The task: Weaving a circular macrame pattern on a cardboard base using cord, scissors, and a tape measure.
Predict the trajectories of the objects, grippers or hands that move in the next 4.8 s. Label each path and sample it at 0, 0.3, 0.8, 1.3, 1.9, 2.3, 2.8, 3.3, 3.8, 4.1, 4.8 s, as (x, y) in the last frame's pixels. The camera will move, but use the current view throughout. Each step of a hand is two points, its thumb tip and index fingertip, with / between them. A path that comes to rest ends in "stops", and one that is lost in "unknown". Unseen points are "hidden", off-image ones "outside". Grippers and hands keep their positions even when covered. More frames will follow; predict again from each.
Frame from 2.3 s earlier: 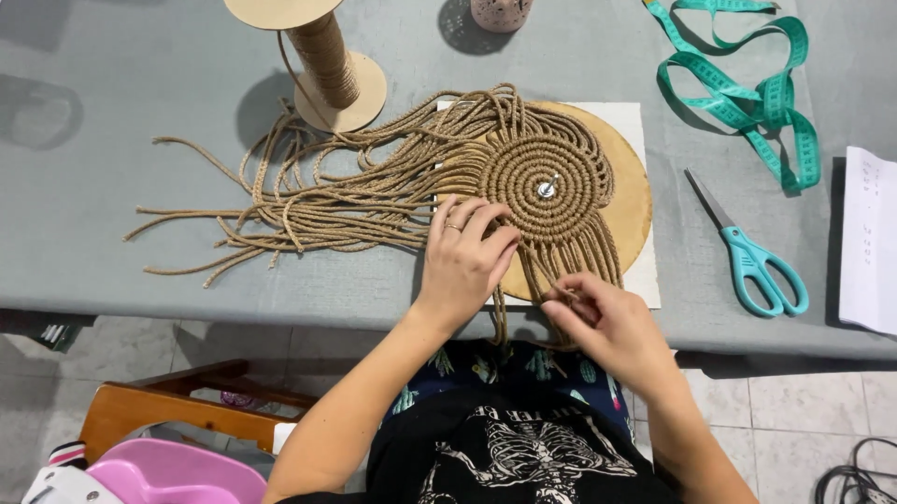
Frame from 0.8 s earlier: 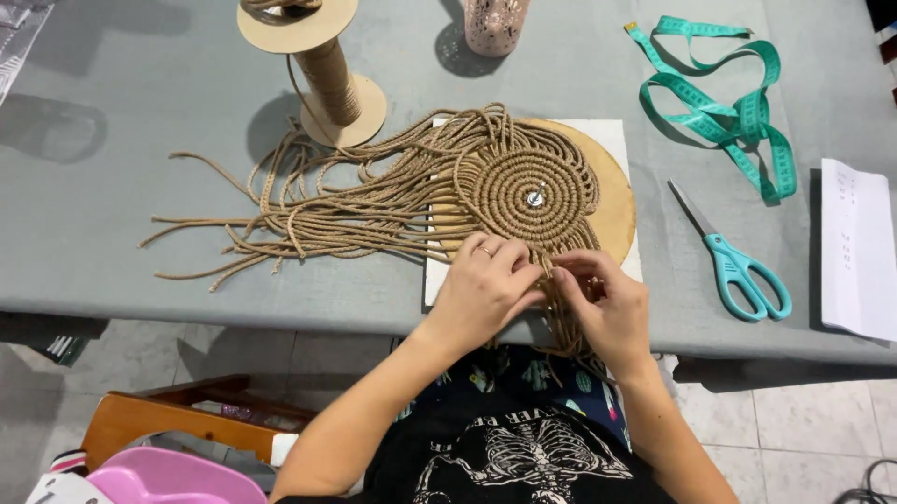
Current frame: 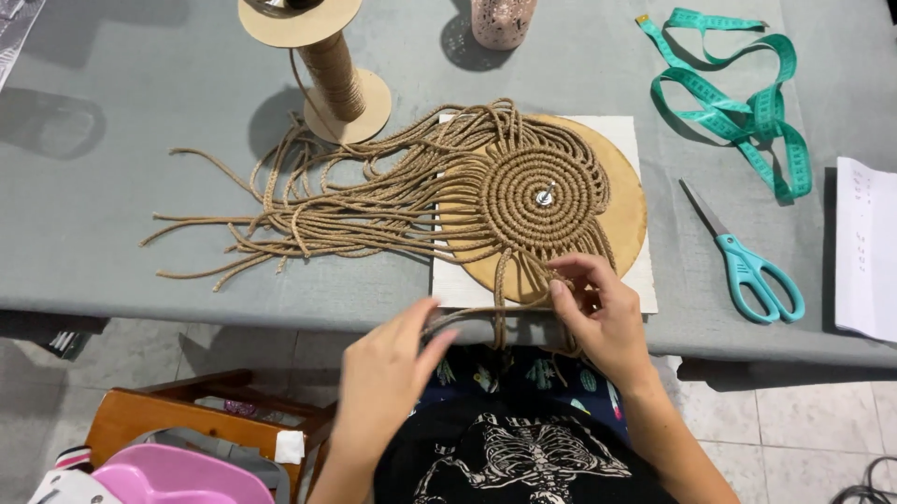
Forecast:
left hand: (464, 341)/(444, 309) (536, 294)/(533, 266) (519, 269)/(510, 247) (484, 262)/(488, 263) (525, 256)/(528, 241) (543, 262)/(544, 246) (531, 278)/(526, 267) (495, 308)/(470, 282) (502, 268)/(498, 257) (507, 268)/(505, 268) (500, 286)/(497, 273)
right hand: (553, 286)/(553, 268) (559, 275)/(558, 252) (542, 273)/(540, 249) (530, 254)/(532, 244) (551, 256)/(544, 242) (552, 260)/(552, 247) (543, 265)/(549, 264) (542, 265)/(547, 265) (546, 272)/(549, 250) (536, 259)/(542, 251) (528, 263)/(531, 244)

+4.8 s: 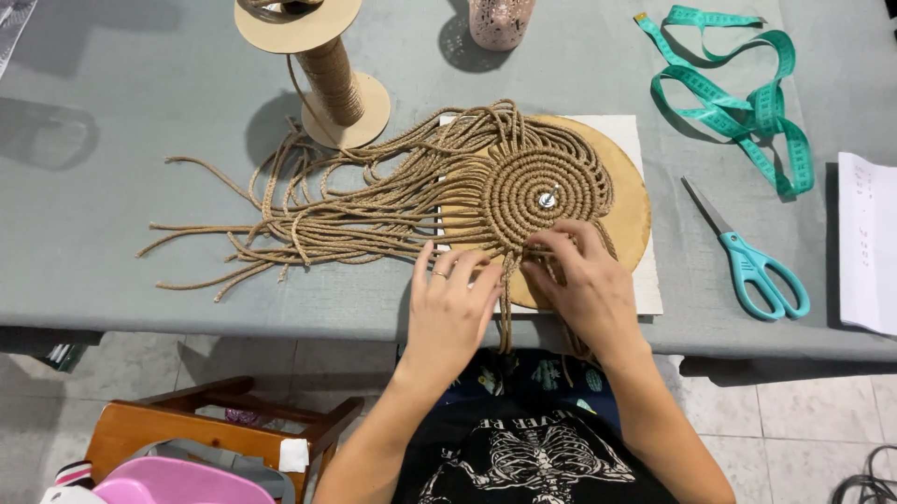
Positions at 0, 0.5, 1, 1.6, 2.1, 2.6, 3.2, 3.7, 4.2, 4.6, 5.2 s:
left hand: (503, 289)/(500, 276) (541, 344)/(524, 286) (542, 319)/(556, 309) (547, 274)/(542, 266) (522, 360)/(512, 333) (529, 285)/(525, 271) (516, 269)/(523, 259) (473, 357)/(474, 349) (550, 245)/(553, 241) (545, 262)/(541, 254) (519, 395)/(470, 384)
right hand: (531, 265)/(533, 246) (546, 294)/(562, 302) (572, 287)/(542, 279) (557, 276)/(556, 265) (560, 282)/(559, 277) (560, 272)/(561, 260) (545, 264)/(544, 252) (538, 260)/(546, 261) (561, 266)/(566, 243) (551, 279)/(554, 266) (542, 282)/(548, 275)

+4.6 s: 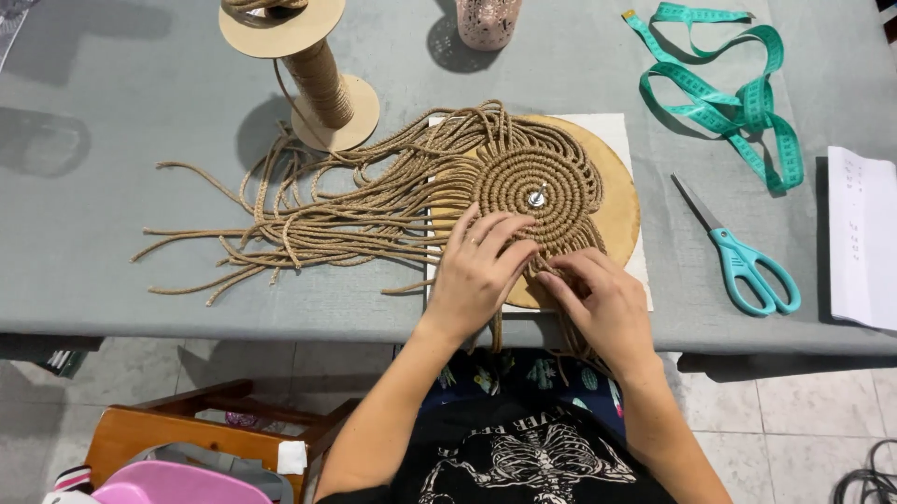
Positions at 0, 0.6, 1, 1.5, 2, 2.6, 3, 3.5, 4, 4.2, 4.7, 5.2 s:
left hand: (537, 260)/(534, 252) (513, 394)/(464, 383) (510, 276)/(511, 261) (542, 286)/(530, 278) (525, 273)/(512, 269) (511, 288)/(503, 288) (527, 275)/(516, 255) (533, 272)/(521, 251) (549, 317)/(539, 284) (583, 375)/(590, 338) (507, 205)/(502, 187) (538, 271)/(538, 259)
right hand: (544, 278)/(547, 265) (535, 281)/(541, 273) (545, 272)/(541, 251) (541, 268)/(537, 255) (546, 268)/(546, 252) (534, 267)/(528, 254) (545, 266)/(544, 240) (550, 286)/(564, 277) (541, 284)/(546, 274) (556, 273)/(556, 251) (565, 262)/(562, 256) (555, 283)/(555, 273)

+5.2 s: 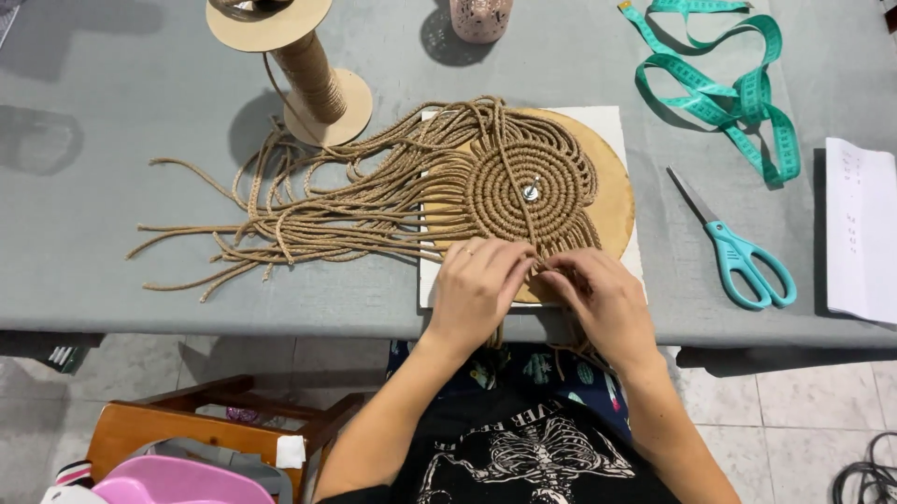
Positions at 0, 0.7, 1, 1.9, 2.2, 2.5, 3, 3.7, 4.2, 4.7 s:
left hand: (529, 264)/(529, 252) (514, 394)/(501, 361) (546, 290)/(537, 257) (509, 289)/(499, 291) (492, 347)/(495, 332) (545, 235)/(550, 215) (541, 253)/(540, 238) (533, 326)/(521, 324) (530, 267)/(526, 249) (519, 277)/(513, 277)
right hand: (546, 276)/(547, 266) (550, 268)/(549, 263) (553, 259)/(548, 258) (535, 253)/(540, 246) (534, 255)/(542, 250) (544, 256)/(559, 229) (551, 260)/(550, 247) (549, 258)/(551, 262) (550, 251)/(542, 247) (544, 253)/(540, 242)

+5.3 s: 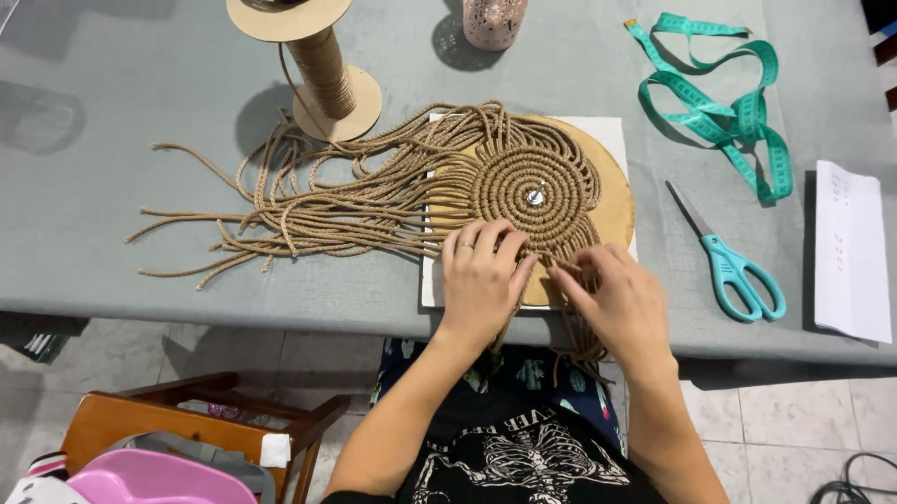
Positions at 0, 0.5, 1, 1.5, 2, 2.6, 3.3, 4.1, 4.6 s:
left hand: (536, 258)/(522, 244) (560, 315)/(533, 266) (541, 265)/(552, 269) (553, 272)/(550, 261) (544, 271)/(548, 250) (554, 305)/(536, 260) (514, 263)/(525, 258) (555, 249)/(557, 229) (549, 255)/(544, 241)
right hand: (553, 274)/(571, 266) (543, 284)/(549, 278) (569, 278)/(552, 272) (562, 264)/(575, 246) (557, 279)/(557, 275) (558, 267)/(556, 274) (549, 255)/(548, 246) (570, 252)/(559, 245) (559, 268)/(559, 261)

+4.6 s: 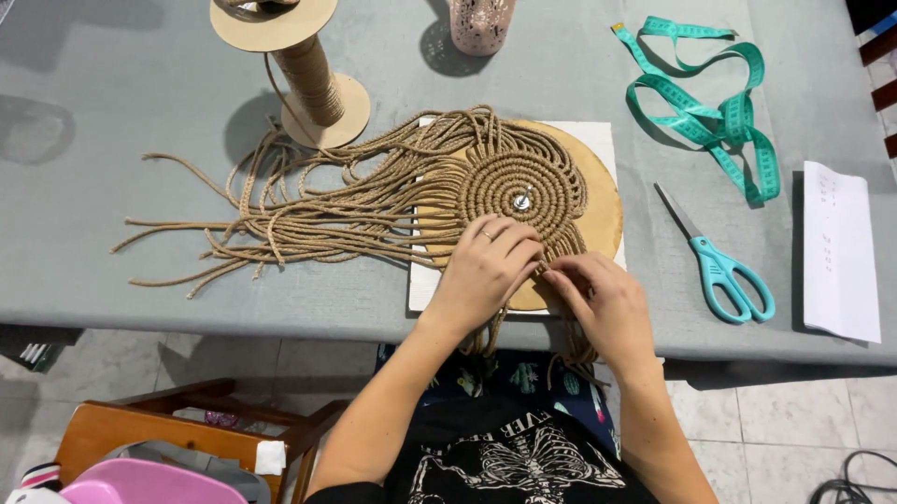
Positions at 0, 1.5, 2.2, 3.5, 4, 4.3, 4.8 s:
left hand: (541, 261)/(536, 247) (517, 316)/(513, 317) (490, 347)/(454, 286) (523, 335)/(516, 287) (546, 362)/(538, 372) (477, 226)/(461, 193) (528, 298)/(521, 286)
right hand: (550, 273)/(550, 266) (542, 257)/(548, 251) (536, 274)/(549, 198) (543, 298)/(556, 289) (549, 329)/(527, 304) (552, 288)/(548, 277) (538, 302)/(540, 297)

